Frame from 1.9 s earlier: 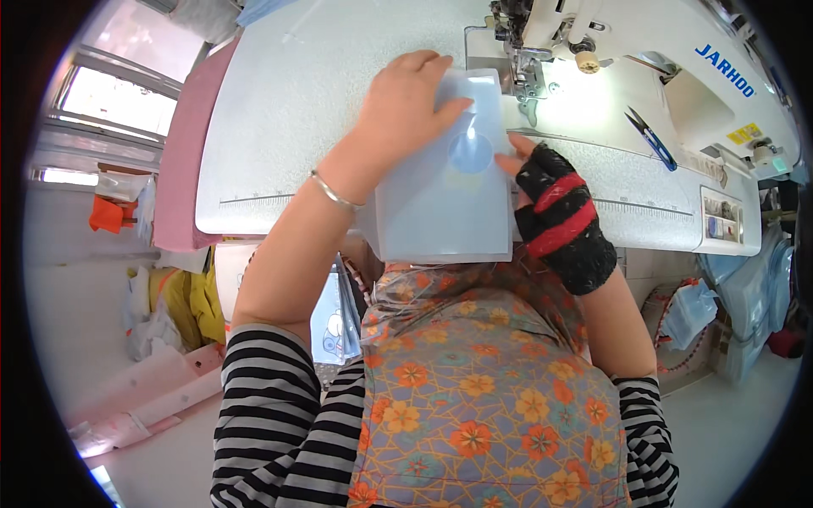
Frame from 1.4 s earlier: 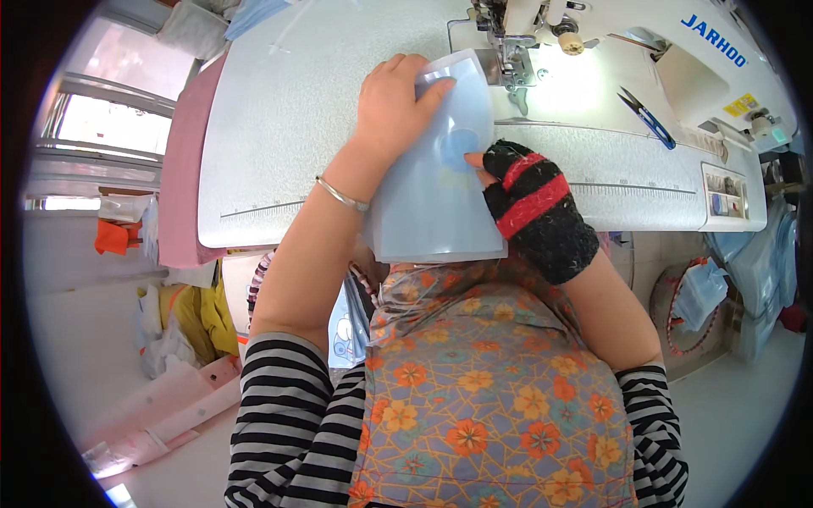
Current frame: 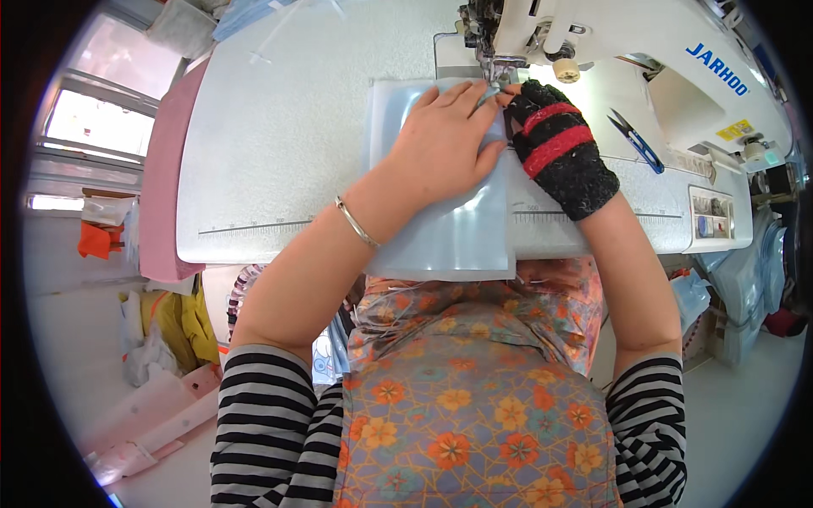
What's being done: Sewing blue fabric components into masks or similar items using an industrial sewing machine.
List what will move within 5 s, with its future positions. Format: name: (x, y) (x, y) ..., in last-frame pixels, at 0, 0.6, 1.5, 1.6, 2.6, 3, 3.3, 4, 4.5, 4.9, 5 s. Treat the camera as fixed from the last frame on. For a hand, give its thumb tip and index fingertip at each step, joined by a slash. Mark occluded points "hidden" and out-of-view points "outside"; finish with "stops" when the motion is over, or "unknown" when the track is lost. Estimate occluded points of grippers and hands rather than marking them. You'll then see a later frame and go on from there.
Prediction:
light blue pouch with clear plastic cover: (441, 184) (449, 183) (427, 67) (426, 63) (400, 131) (405, 142) (406, 120) (400, 72) (397, 77) (421, 145) (431, 158)
left hand: (496, 145)/(493, 100) (492, 145)/(491, 98) (460, 133)/(480, 110) (459, 128)/(480, 107) (471, 141)/(477, 116) (481, 150)/(485, 114) (478, 146)/(485, 117) (457, 104)/(480, 88) (458, 108)/(480, 88) (454, 130)/(472, 103) (477, 156)/(482, 108)
right hand: (516, 123)/(503, 101) (529, 155)/(506, 140) (524, 160)/(494, 126) (524, 157)/(495, 123) (521, 138)/(495, 111) (524, 158)/(494, 121) (527, 161)/(495, 120) (523, 145)/(495, 112) (521, 141)/(496, 116) (514, 125)/(501, 116) (513, 136)/(494, 119)

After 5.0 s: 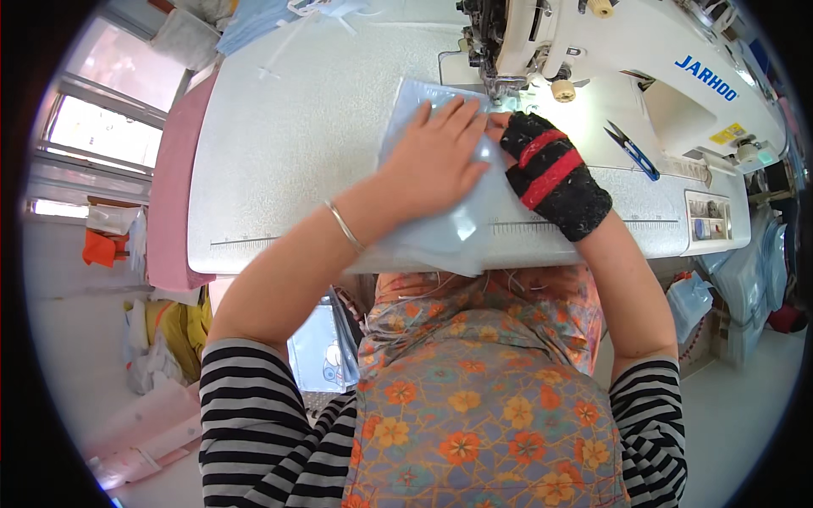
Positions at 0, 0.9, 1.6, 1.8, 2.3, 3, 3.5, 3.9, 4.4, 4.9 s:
light blue pouch with clear plastic cover: (438, 171) (458, 130) (425, 85) (417, 98) (415, 103) (405, 70) outside (294, 121) (211, 329) (281, 354)
left hand: (482, 169)/(486, 123) (488, 158)/(493, 122) (473, 138)/(479, 106) (478, 154)/(481, 119) (488, 168)/(492, 138) (437, 106)/(441, 88) outside (246, 2)/(248, 1) (235, 332)/(229, 312) (339, 330)/(318, 322)
right hand: (515, 149)/(497, 133) (525, 162)/(505, 137) (499, 168)/(499, 126) (510, 159)/(502, 124) (522, 150)/(503, 130) (526, 142)/(509, 130) (518, 151)/(503, 141) (519, 139)/(508, 133) (544, 108)/(533, 104) (541, 122)/(532, 117)

